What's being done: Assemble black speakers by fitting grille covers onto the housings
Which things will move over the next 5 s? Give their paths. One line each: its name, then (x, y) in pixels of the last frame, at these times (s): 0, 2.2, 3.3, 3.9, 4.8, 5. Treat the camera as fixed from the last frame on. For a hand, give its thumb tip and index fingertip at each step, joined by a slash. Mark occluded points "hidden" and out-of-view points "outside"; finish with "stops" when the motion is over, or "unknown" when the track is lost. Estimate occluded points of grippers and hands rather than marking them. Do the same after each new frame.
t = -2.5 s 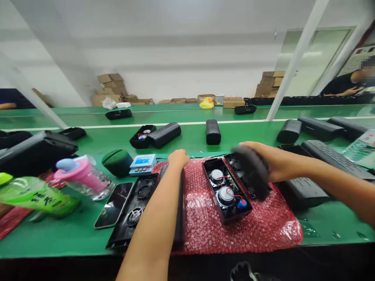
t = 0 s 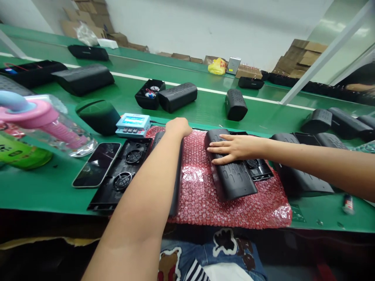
black speaker with grille cover: (230, 166) hidden (218, 191) (214, 183) (214, 177) (214, 178)
black speaker with grille cover: (172, 173) (164, 179) (181, 203) (180, 195) (180, 187) (180, 188)
left hand: (189, 130)/(186, 128) (186, 184)/(163, 145) (177, 200)/(164, 173) (183, 195)/(159, 175) (185, 182)/(162, 175) (185, 184)/(161, 175)

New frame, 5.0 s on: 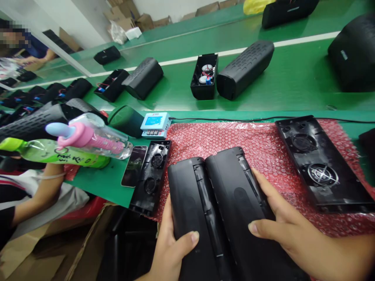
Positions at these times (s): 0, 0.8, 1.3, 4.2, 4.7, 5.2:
black speaker with grille cover: (243, 215) (245, 215) (245, 215) (246, 217) (248, 218) (249, 220)
black speaker with grille cover: (195, 219) (199, 225) (198, 225) (185, 196) stops
open speaker housing with drivers: (205, 76) (205, 76) (205, 76) (282, 155) (294, 159) (292, 156)
left hand: (196, 225)/(178, 191) (195, 231)/(178, 190) (195, 231)/(178, 191) (220, 233)/(246, 225) unknown
right hand: (250, 222)/(245, 171) (248, 221)/(247, 170) (250, 222)/(247, 171) (302, 186)/(290, 184) (296, 194)/(295, 194) (314, 259)/(291, 211)

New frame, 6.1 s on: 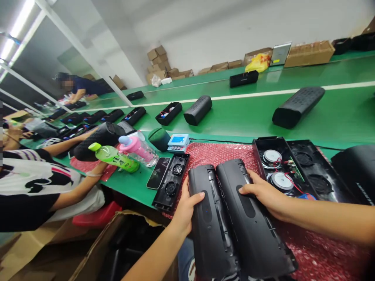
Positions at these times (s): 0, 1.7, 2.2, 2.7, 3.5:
black speaker with grille cover: (252, 215) (242, 197) (240, 196) (244, 201) (250, 213)
black speaker with grille cover: (211, 221) hidden hidden (203, 192) (212, 220)

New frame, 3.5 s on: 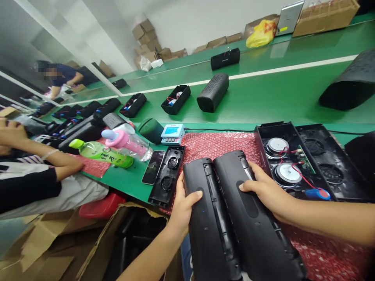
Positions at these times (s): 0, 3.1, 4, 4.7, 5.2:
black speaker with grille cover: (252, 211) (243, 194) (250, 211) (249, 210) (250, 208)
right hand: (241, 185)/(237, 163) (243, 199)/(239, 162) (249, 203)/(240, 164) (248, 211)/(238, 164) (248, 210)/(240, 163)

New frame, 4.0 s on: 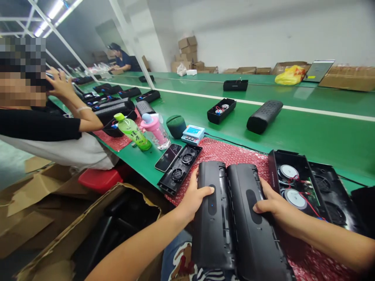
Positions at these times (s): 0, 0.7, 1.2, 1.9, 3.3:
black speaker with grille cover: (253, 219) (254, 216) (255, 215) (255, 216) (249, 208)

